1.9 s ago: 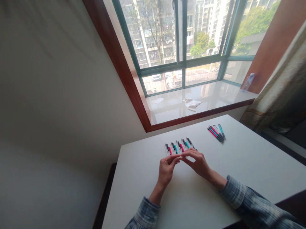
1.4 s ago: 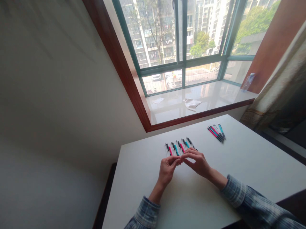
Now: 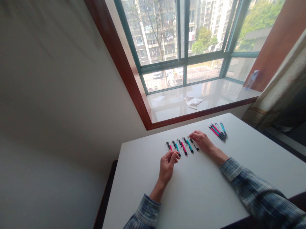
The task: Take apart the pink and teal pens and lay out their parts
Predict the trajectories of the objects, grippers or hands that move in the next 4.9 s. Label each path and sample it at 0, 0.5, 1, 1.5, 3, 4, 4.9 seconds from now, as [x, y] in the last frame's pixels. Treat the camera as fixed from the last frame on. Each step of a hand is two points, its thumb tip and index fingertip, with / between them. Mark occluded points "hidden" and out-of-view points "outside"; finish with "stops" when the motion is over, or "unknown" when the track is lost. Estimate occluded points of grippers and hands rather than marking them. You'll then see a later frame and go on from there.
pink pen barrel: [215, 132] [215, 132] [215, 132] [215, 132] [215, 132] [211, 132] [174, 176]
left hand: [177, 152]/[180, 154] [177, 153]/[180, 155] [177, 152]/[180, 154] [177, 153]/[180, 154] [177, 152]/[180, 154] [176, 153]/[180, 155] [182, 171]/[185, 171]
right hand: [191, 137]/[189, 139] [191, 137]/[189, 139] [191, 138]/[189, 139] [191, 138]/[189, 140] [195, 136]/[193, 137] [212, 132]/[210, 130] [189, 177]/[190, 181]

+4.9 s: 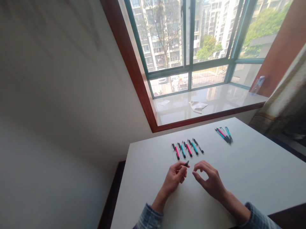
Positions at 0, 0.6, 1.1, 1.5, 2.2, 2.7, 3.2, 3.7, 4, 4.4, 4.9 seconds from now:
pink pen barrel: [181, 169] [193, 173] [193, 171] [193, 172] [191, 170] [191, 171] [192, 177] [164, 163] [160, 161] stops
small metal pen tip: hidden hidden hidden hidden hidden [197, 166] [199, 170] [186, 178] [182, 175] [178, 163] [178, 163]
left hand: [188, 167]/[190, 168] [198, 175]/[202, 171] [197, 173]/[202, 170] [196, 172]/[199, 174] [193, 170]/[195, 173] [193, 170]/[194, 177] [194, 172]/[196, 186] [164, 156]/[168, 160] [161, 155]/[165, 158] [161, 155]/[165, 159] [163, 155]/[168, 159]
right hand: [194, 173]/[195, 176] [198, 165]/[205, 178] [198, 165]/[204, 176] [199, 165]/[205, 175] [198, 167]/[196, 169] [199, 167]/[198, 165] [202, 169]/[201, 170] [189, 179]/[184, 178] [184, 176]/[178, 175] [180, 163]/[174, 160] [179, 162]/[176, 159]

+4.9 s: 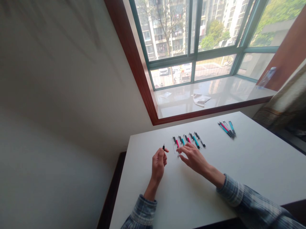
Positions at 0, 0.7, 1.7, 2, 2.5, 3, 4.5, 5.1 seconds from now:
pink pen barrel: [162, 156] [188, 172] [184, 171] [185, 169] [184, 170] [183, 172] [171, 165] [172, 165]
black pen grip: hidden hidden hidden [192, 162] [192, 161] [202, 148] [181, 160] [182, 160]
thin white ink refill: hidden hidden hidden hidden hidden [191, 163] [167, 153] [168, 153]
left hand: [164, 149]/[168, 153] [195, 172]/[196, 169] [190, 167]/[190, 174] [188, 166]/[189, 173] [188, 166]/[188, 173] [187, 167]/[189, 173] [168, 157]/[173, 160] [169, 156]/[174, 160]
right hand: [180, 155]/[176, 153] [192, 160]/[205, 171] [190, 163]/[190, 153] [194, 162]/[190, 150] [194, 159]/[191, 150] [205, 148]/[204, 141] [186, 165]/[179, 147] [186, 166]/[178, 149]

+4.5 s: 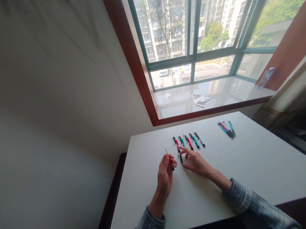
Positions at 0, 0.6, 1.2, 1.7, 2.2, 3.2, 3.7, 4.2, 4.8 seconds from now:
pink pen barrel: [171, 164] [172, 164] [174, 168] [175, 171] [176, 167] [174, 168] [174, 168] [171, 166] [168, 165]
thin white ink refill: [167, 152] [168, 152] [181, 162] [183, 161] [182, 162] [180, 164] [179, 164] [176, 161] [173, 160]
left hand: [168, 156]/[173, 159] [169, 156]/[174, 159] [178, 162]/[181, 167] [182, 164]/[182, 171] [186, 165]/[183, 166] [185, 164]/[183, 165] [184, 163]/[183, 165] [180, 161]/[177, 158] [174, 160]/[173, 158]
right hand: [186, 165]/[179, 147] [186, 165]/[178, 148] [184, 162]/[182, 154] [194, 152]/[192, 151] [185, 160]/[184, 160] [184, 168]/[183, 162] [186, 161]/[184, 162] [185, 162]/[185, 164] [180, 162]/[181, 165]

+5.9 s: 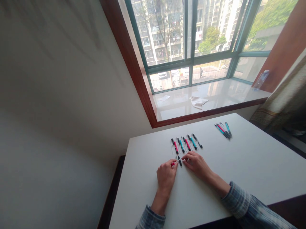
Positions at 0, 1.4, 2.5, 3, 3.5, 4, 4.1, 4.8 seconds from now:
pink pen barrel: [173, 164] [171, 161] [175, 174] [175, 179] [170, 179] hidden hidden hidden
thin white ink refill: [178, 160] [177, 158] [191, 157] [191, 166] [188, 167] [174, 175] [175, 176] [170, 170]
left hand: [176, 163]/[177, 161] [176, 160]/[176, 155] [182, 167]/[185, 166] [183, 172]/[185, 178] [176, 170]/[180, 175] [156, 147]/[160, 149] [156, 147]/[160, 150] [159, 149]/[163, 153]
right hand: [185, 160]/[183, 161] [183, 161]/[182, 161] [196, 150]/[193, 149] [193, 156]/[190, 154] [186, 164]/[185, 166] [180, 178]/[174, 175] [181, 178]/[176, 178] [176, 185]/[176, 190]

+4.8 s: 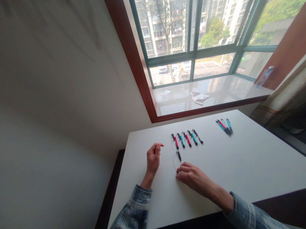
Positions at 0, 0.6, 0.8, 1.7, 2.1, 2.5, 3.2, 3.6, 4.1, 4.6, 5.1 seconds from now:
pink pen barrel: hidden hidden hidden hidden hidden [185, 164] [192, 162] [195, 163] [196, 162] [190, 165] [185, 164]
thin white ink refill: [175, 165] [179, 164] [179, 164] [180, 165] [185, 166] stops
left hand: [160, 144]/[163, 147] [161, 145]/[165, 148] [162, 145]/[166, 148] [162, 145]/[166, 149] [161, 145]/[166, 145] [186, 159]/[184, 157] [186, 160]/[185, 160] [192, 168]/[190, 165] [175, 155]/[173, 152] [167, 147]/[165, 145] [168, 147]/[166, 146]
right hand: [178, 179]/[177, 184] [179, 173]/[178, 178] [179, 173]/[178, 177] [180, 173]/[179, 177] [186, 173]/[182, 175] [189, 175]/[190, 171] [200, 168]/[201, 167] [203, 162]/[202, 156] [200, 171]/[195, 170] [193, 174]/[187, 173] [188, 172]/[183, 168]

